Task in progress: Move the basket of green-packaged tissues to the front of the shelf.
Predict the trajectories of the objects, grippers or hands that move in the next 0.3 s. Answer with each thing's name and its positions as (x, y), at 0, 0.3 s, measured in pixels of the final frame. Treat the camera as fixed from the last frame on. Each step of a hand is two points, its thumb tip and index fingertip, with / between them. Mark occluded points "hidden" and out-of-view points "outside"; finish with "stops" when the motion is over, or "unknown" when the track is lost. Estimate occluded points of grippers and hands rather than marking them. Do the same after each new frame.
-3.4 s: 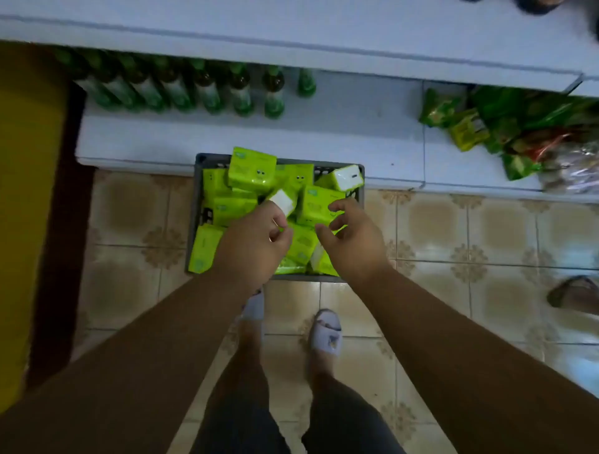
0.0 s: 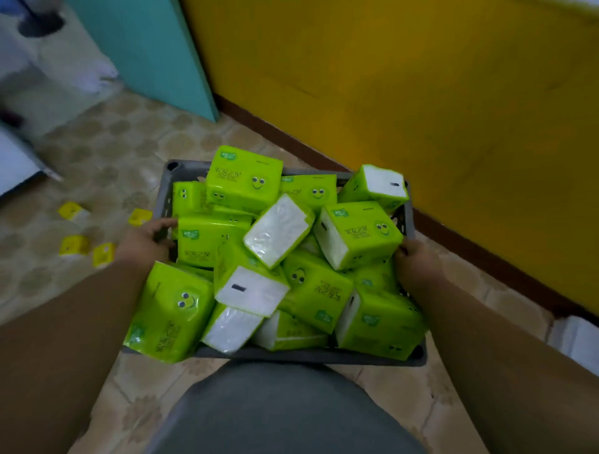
dark gray plastic basket: (285, 262) (221, 294)
green tissue pack: (279, 229) (195, 263)
green tissue pack: (170, 312) (116, 406)
green tissue pack: (249, 276) (187, 323)
green tissue pack: (315, 290) (261, 306)
right hand: (397, 250)/(386, 249) (315, 230)/(304, 227)

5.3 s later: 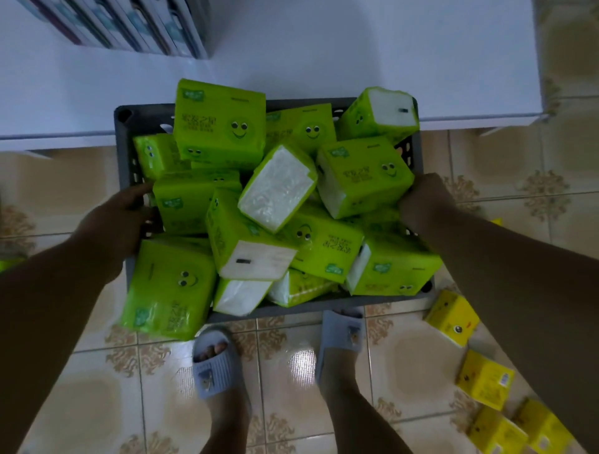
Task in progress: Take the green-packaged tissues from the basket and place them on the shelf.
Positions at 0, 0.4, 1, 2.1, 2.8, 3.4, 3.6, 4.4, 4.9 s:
green tissue pack: hidden (278, 185) (289, 178) hidden hidden hidden hidden hidden hidden

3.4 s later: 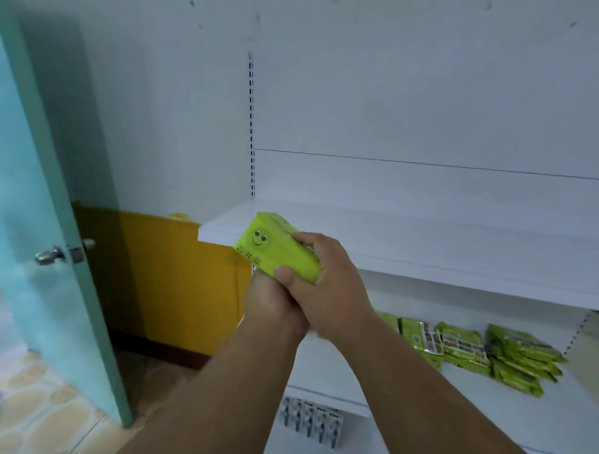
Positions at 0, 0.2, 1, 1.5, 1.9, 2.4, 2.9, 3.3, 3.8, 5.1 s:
green tissue pack: (279, 248) (244, 212) (249, 205) (257, 195) (260, 193) (265, 195) stops
left hand: (289, 246)/(307, 235) (246, 224)/(255, 215) (246, 209)/(240, 209) (253, 200)/(245, 201) (256, 200)/(246, 200) (260, 190)/(261, 175) (309, 248)/(320, 226) (339, 345)/(351, 321) outside outside
right hand: (277, 271)/(290, 235) (241, 225)/(255, 198) (254, 214)/(258, 198) (260, 199)/(263, 189) (264, 200)/(265, 189) (266, 192)/(266, 178) (321, 250)/(317, 227) (351, 349)/(351, 323) outside outside

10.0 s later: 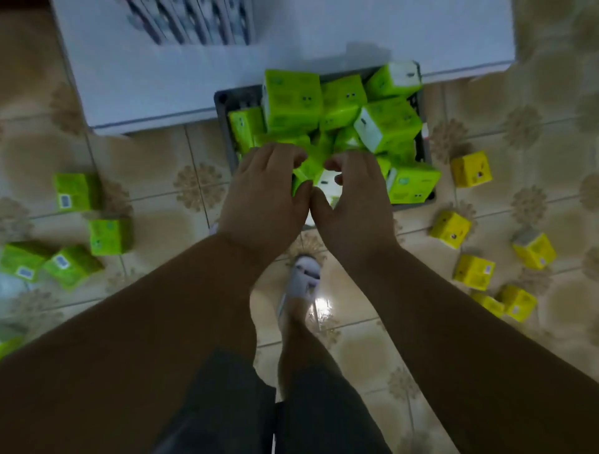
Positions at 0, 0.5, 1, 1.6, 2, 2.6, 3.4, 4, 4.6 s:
green tissue pack: (320, 174) (313, 164) (306, 129) hidden hidden hidden hidden hidden hidden
left hand: (303, 187)/(299, 163) (306, 177)/(293, 164) (247, 80)/(310, 111) unknown
right hand: (315, 192)/(326, 169) (306, 181)/(337, 156) (301, 197)/(360, 129) unknown

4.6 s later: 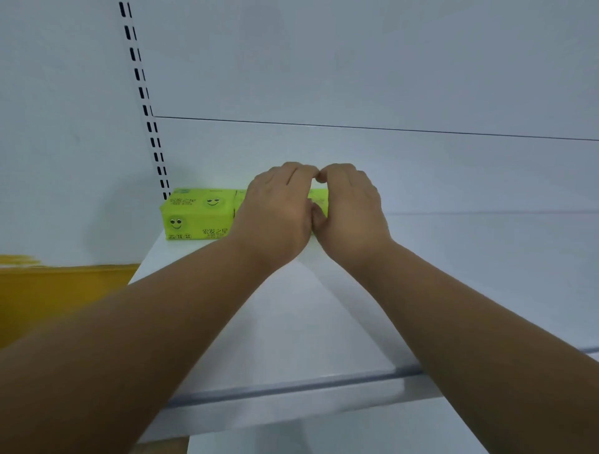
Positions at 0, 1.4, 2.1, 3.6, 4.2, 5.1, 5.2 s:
green tissue pack: outside outside outside outside outside (381, 211) (378, 210)
left hand: (302, 203)/(309, 177) outside outside outside outside/(488, 306) (322, 224)/(327, 193) (324, 228)/(328, 196)
right hand: (314, 206)/(319, 180) outside outside outside outside (389, 216)/(382, 202) (379, 214)/(375, 200)

